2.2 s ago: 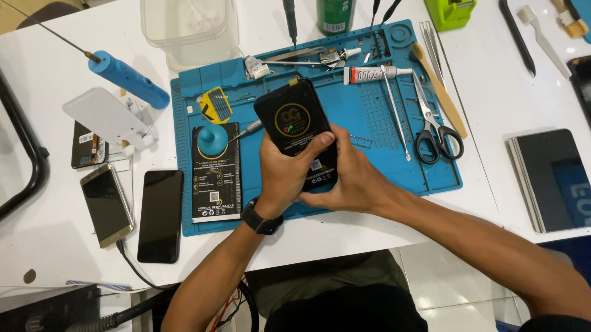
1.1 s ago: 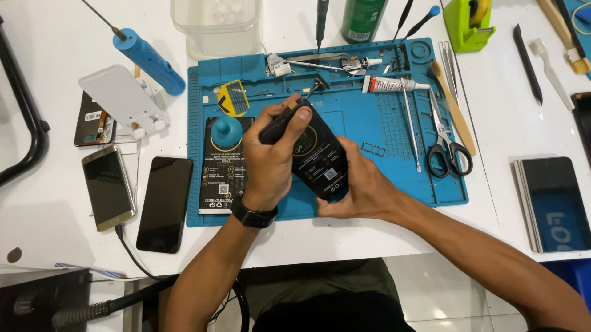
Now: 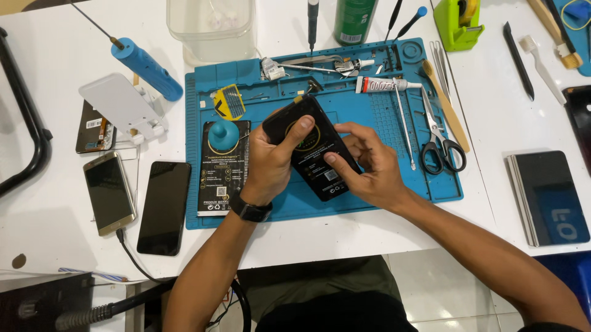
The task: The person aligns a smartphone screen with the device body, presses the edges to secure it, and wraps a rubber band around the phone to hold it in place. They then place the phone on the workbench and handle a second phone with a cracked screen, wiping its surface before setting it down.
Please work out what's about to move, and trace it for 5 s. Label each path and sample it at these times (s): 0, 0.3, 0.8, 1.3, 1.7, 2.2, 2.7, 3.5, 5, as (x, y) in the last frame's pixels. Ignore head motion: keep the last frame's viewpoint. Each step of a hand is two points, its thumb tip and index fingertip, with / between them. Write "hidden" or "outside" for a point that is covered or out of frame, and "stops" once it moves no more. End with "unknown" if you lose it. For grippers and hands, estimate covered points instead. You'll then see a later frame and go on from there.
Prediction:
black smartphone with printed screen film: (313, 148) (315, 148) (315, 148) (323, 149) (360, 120) (351, 117) (345, 140) (348, 140) (348, 126)
left hand: (307, 123)/(308, 110) (308, 124)/(310, 111) (312, 119)/(308, 117) (322, 127)/(315, 93) (345, 145)/(344, 119) (333, 141)/(333, 120) (333, 148)/(343, 137) (333, 146)/(343, 131) (307, 126)/(312, 108)
right hand: (332, 154)/(339, 126) (332, 155)/(341, 125) (333, 152)/(338, 124) (333, 159)/(334, 138) (366, 127)/(361, 112) (353, 129)/(363, 96) (356, 137)/(355, 130) (347, 143)/(346, 122) (370, 119)/(380, 103)

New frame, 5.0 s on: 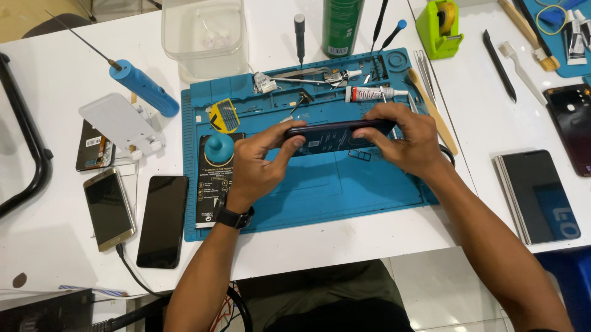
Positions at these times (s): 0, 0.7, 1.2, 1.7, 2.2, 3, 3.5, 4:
black smartphone with printed screen film: (337, 136) (332, 140) (330, 140) (329, 154) (335, 156) (344, 147) (351, 140) (336, 147)
left hand: (298, 138)/(302, 121) (291, 135)/(294, 117) (292, 135)/(294, 116) (330, 157)/(326, 140) (331, 165)/(328, 145) (328, 159)/(322, 128) (316, 152)/(322, 141) (325, 158)/(328, 146)
right hand: (358, 128)/(367, 113) (354, 135)/(362, 122) (355, 136)/(365, 123) (342, 155)/(343, 132) (342, 159)/(342, 144) (355, 149)/(362, 129) (357, 140)/(385, 109) (351, 133)/(347, 133)

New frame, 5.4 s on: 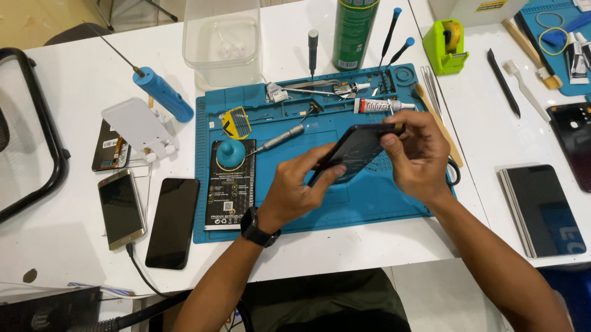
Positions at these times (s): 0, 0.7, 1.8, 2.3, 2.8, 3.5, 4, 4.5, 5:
black smartphone with printed screen film: (356, 152) (333, 142) (335, 147) (328, 131) (368, 118) (387, 123) (388, 128) (376, 136) (369, 140)
small black SIM tray: hidden hidden hidden hidden hidden (367, 163) (365, 167) (338, 122) (334, 126)
left hand: (339, 167)/(342, 145) (326, 148)/(324, 130) (328, 147)/(327, 139) (327, 146)/(317, 120) (331, 142)/(339, 127) (363, 170)/(361, 161) (356, 172)/(355, 165) (331, 129)/(330, 121) (327, 130)/(327, 124)
right hand: (387, 133)/(388, 117) (371, 138)/(345, 126) (355, 141)/(343, 130) (379, 113)/(360, 107) (376, 116)/(373, 110) (398, 114)/(383, 112) (388, 122)/(383, 114) (371, 132)/(373, 125) (365, 137)/(369, 130)

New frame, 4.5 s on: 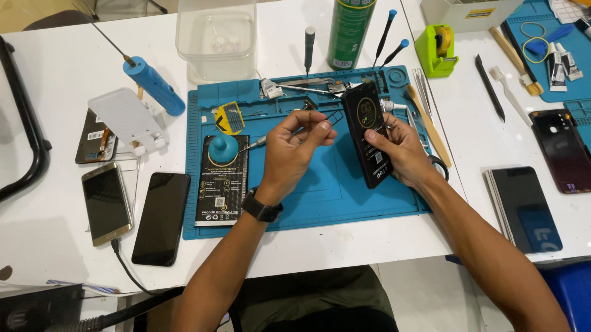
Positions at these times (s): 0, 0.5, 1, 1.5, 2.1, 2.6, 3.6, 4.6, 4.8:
black smartphone with printed screen film: (369, 135) (362, 138) (363, 138) (364, 141) (363, 139) (358, 140) (362, 141) (358, 146) (359, 146)
left hand: (326, 125)/(325, 118) (322, 127)/(322, 121) (330, 128)/(324, 117) (332, 134)/(332, 114) (330, 128)/(329, 116) (324, 126)/(321, 116) (327, 124)/(327, 112) (322, 134)/(334, 109) (322, 127)/(317, 92)
right hand: (365, 130)/(367, 124) (359, 135)/(363, 129) (357, 137)/(363, 129) (360, 139)/(367, 131) (360, 138)/(368, 133) (348, 141)/(362, 136) (356, 135)/(360, 130) (354, 140)/(355, 136) (356, 140)/(355, 135)

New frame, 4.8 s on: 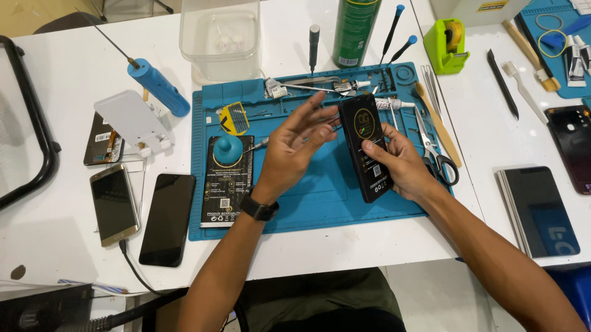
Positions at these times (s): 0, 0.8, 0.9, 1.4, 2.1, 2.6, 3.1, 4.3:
black smartphone with printed screen film: (366, 148) (362, 152) (361, 143) (359, 138) (353, 138) (349, 147) (334, 167) (484, 99)
left hand: (327, 130)/(322, 93) (334, 133)/(331, 102) (348, 135)/(333, 104) (355, 170)/(353, 130) (351, 145)/(351, 132) (347, 150)/(345, 132) (351, 166)/(335, 148) (501, 91)/(487, 76)
right hand: (362, 141)/(362, 136) (360, 149)/(357, 138) (367, 136)/(362, 130) (370, 129)/(364, 118) (359, 136)/(360, 113) (357, 136)/(353, 122) (360, 143)/(366, 136) (534, 60)/(539, 54)

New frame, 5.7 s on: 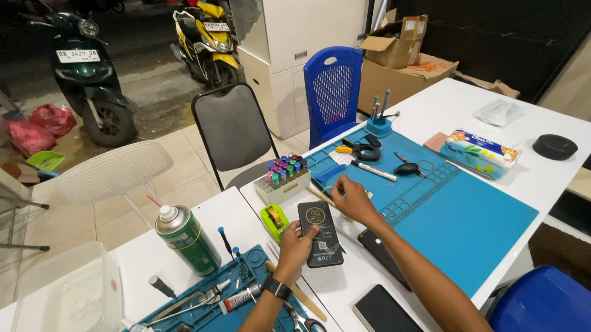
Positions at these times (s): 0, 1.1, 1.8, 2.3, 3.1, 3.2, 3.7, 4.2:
black smartphone with printed screen film: (319, 233) outside outside outside outside outside outside outside
yellow rubber band: hidden (204, 331) outside outside outside outside outside outside
left hand: (317, 225)/(314, 223) outside outside outside outside outside outside outside
right hand: (332, 188)/(336, 193) outside/(211, 321) outside outside outside outside outside outside

